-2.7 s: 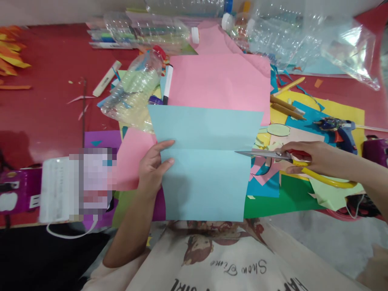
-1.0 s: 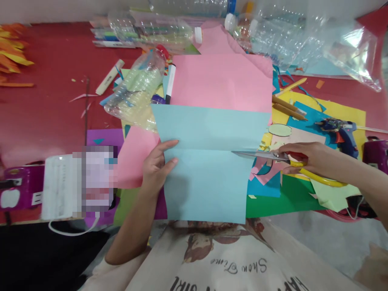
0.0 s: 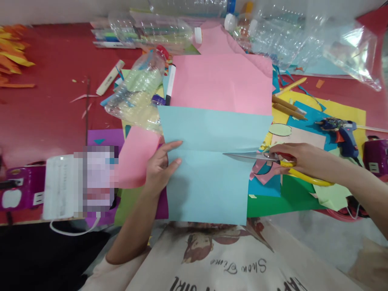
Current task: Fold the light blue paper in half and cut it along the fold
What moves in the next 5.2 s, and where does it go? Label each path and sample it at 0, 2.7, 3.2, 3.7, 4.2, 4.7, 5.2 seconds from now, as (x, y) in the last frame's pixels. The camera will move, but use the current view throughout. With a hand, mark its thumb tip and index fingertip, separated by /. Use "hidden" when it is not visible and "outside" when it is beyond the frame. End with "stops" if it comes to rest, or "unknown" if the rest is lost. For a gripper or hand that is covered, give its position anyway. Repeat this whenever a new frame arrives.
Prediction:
light blue paper sheet: (211, 163) (222, 167) (223, 167) (225, 169) stops
scissors with red and yellow handles: hidden (270, 160) (268, 159) (264, 159) (265, 159) (260, 160) (260, 160)
left hand: (181, 158)/(178, 143) (197, 159)/(197, 145) (199, 160)/(198, 143) (200, 162)/(200, 145) stops

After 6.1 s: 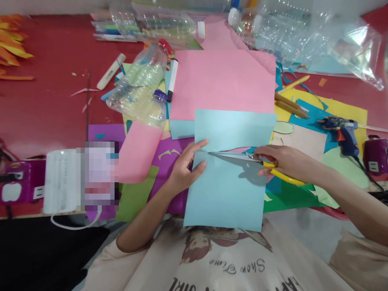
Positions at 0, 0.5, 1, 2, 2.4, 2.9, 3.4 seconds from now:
light blue paper sheet: (229, 169) (229, 169) (230, 170) (231, 171) (231, 171) (225, 184) (225, 184)
scissors with red and yellow handles: (257, 158) (252, 159) (254, 160) (252, 160) (249, 161) (252, 157) (265, 152)
light blue paper strip: hidden hidden hidden hidden hidden (223, 120) (188, 109)
left hand: (204, 161)/(206, 142) (206, 161)/(207, 143) (203, 158)/(206, 142) (204, 160)/(207, 143) (204, 161)/(208, 143) (197, 152)/(194, 134) (179, 144)/(168, 123)
right hand: (255, 171)/(255, 160) (250, 172)/(252, 162) (254, 171)/(254, 161) (250, 173)/(252, 159) (247, 175)/(248, 162) (251, 168)/(254, 158) (277, 160)/(269, 147)

